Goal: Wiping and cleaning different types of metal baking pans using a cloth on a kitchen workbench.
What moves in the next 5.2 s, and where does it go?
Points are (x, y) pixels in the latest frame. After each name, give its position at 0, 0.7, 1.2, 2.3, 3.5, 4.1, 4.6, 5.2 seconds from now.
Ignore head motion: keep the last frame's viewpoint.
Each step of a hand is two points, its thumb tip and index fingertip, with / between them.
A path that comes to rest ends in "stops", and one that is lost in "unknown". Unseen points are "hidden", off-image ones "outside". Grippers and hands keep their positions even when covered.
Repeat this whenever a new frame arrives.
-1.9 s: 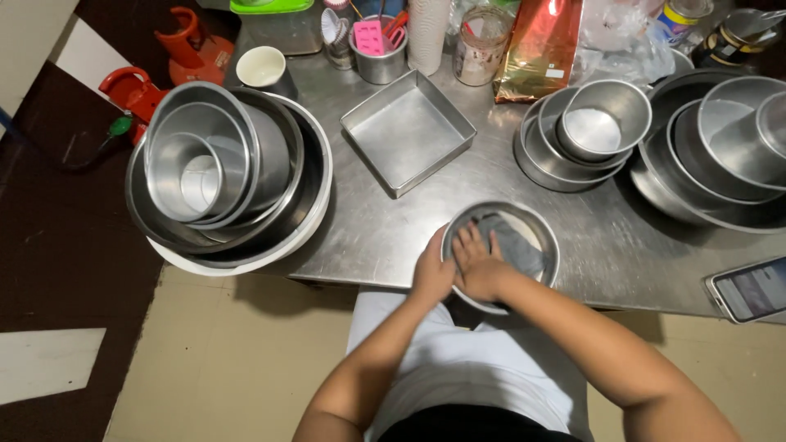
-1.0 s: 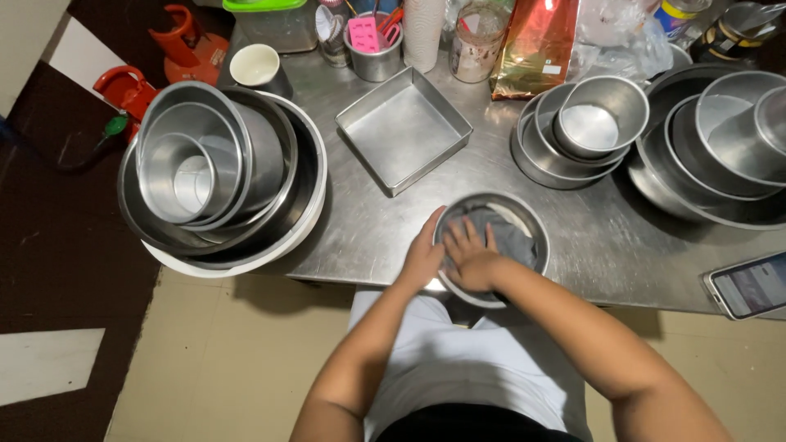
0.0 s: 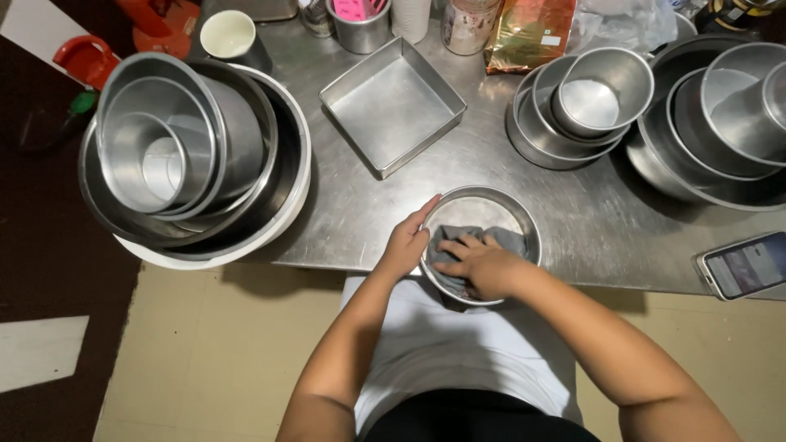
gray cloth: (476, 252) (469, 258) (453, 255) (459, 287) (456, 258) stops
left hand: (425, 231)/(437, 197) (425, 243)/(439, 206) (427, 247)/(440, 207) (425, 247)/(423, 207) outside/(402, 409) (358, 401)/(384, 379) (382, 403)/(388, 391) (382, 395)/(378, 363)
right hand: (470, 299)/(436, 268) (454, 244)/(488, 208) (440, 258)/(443, 228) (460, 277)/(450, 271) (446, 252)/(446, 230) stops

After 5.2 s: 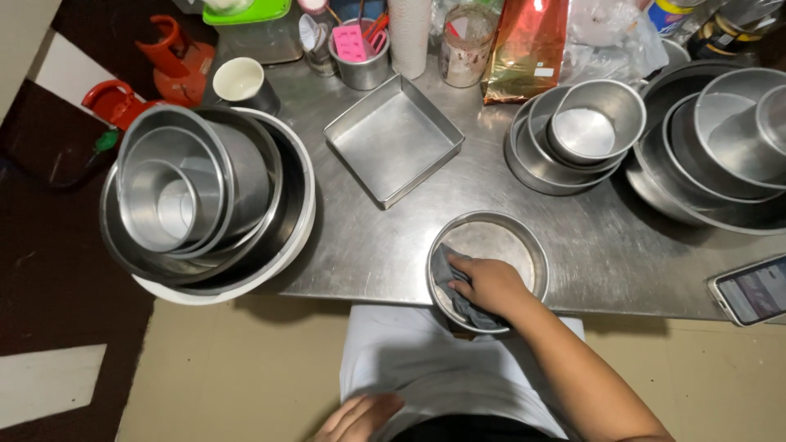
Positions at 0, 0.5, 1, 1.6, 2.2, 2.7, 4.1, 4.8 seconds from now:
shallow round metal cake pan: (488, 271) (488, 271) (488, 271) (488, 271) (488, 271) (488, 271) (474, 299) (477, 294)
gray cloth: (459, 289) (461, 288) (460, 291) (460, 281) (457, 285) (451, 286) (457, 307) (448, 315)
left hand: (391, 437)/(386, 402) (376, 437)/(392, 423) outside (374, 436)/(371, 431) (384, 390)/(376, 384) outside (417, 289)/(422, 249) (445, 251)/(477, 230)
right hand: (452, 286)/(450, 258) (453, 284)/(451, 256) (452, 286)/(449, 258) (453, 275)/(468, 238) (448, 278)/(452, 251) (445, 280)/(448, 252) (447, 311)/(459, 260) (444, 326)/(430, 281)

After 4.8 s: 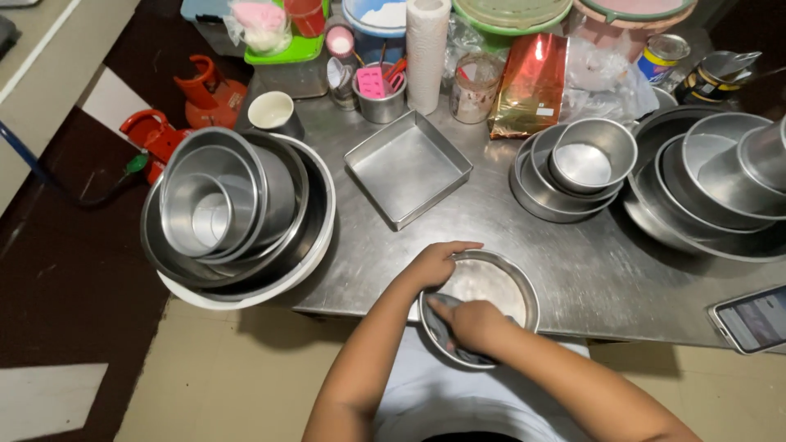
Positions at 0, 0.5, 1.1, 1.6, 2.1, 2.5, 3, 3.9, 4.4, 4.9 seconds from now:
shallow round metal cake pan: (479, 308) (495, 270) (480, 297) (492, 276) (493, 298) (486, 301) (477, 295) (478, 299) (490, 279) (485, 289)
gray cloth: (451, 329) (460, 267) (459, 333) (466, 277) (497, 331) (447, 305) (463, 288) (441, 322) (459, 280) (469, 327)
left hand: (449, 266)/(480, 247) (452, 273)/(445, 232) (446, 263)/(453, 246) (444, 276)/(442, 239) (452, 268)/(451, 252) (447, 266)/(453, 254) (429, 281)/(441, 245) (431, 279)/(441, 249) (436, 279)/(441, 243) (436, 273)/(441, 244)
right hand: (447, 339)/(434, 296) (445, 264)/(478, 231) (472, 339)/(448, 325) (448, 265)/(486, 232) (494, 323)/(518, 319) (455, 323)/(447, 280) (449, 293)/(482, 249) (469, 337)/(429, 296) (448, 284)/(467, 242) (477, 325)/(473, 328)

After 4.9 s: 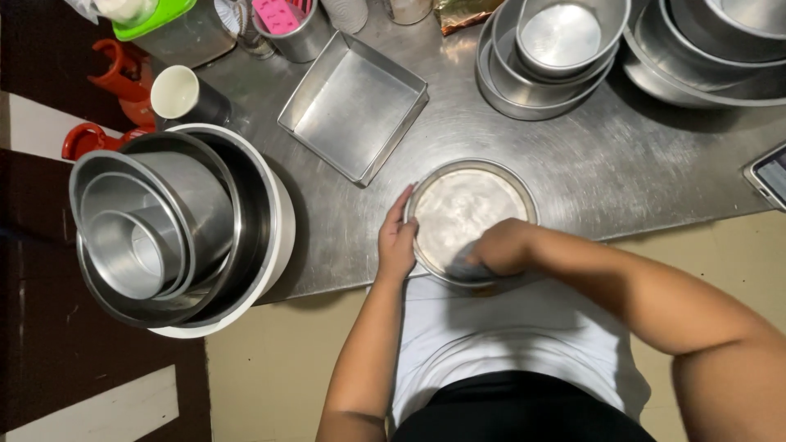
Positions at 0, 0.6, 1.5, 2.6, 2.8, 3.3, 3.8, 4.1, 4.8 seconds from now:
shallow round metal cake pan: (472, 222) (472, 224) (454, 212) (460, 218) (461, 219) (467, 228) (468, 226) (461, 221) (472, 233)
gray cloth: (469, 263) (479, 216) (453, 193) (573, 212) (573, 210) (447, 260) (477, 252) (477, 261) (456, 235)
left hand: (415, 222)/(410, 189) (417, 230)/(418, 197) (408, 219)/(407, 192) (403, 222)/(404, 199) (405, 222)/(411, 202) (410, 224)/(418, 203) (413, 221)/(421, 205) stops
right hand: (476, 259)/(474, 261) (474, 200)/(476, 196) (449, 227)/(449, 204) (617, 177)/(588, 177) (615, 195)/(595, 177) (483, 243)/(471, 226) (480, 230)/(475, 222) (470, 200)/(467, 198) (453, 270)/(429, 235)

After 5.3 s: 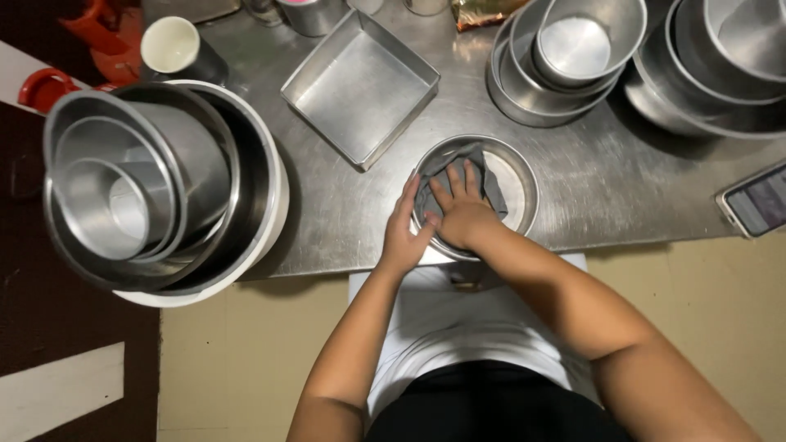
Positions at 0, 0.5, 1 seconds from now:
shallow round metal cake pan: (474, 198) (475, 225) (468, 198)
gray cloth: (459, 189) (459, 231) (472, 193)
right hand: (425, 221)/(428, 184) (465, 270)/(438, 246) (423, 225)/(423, 176)

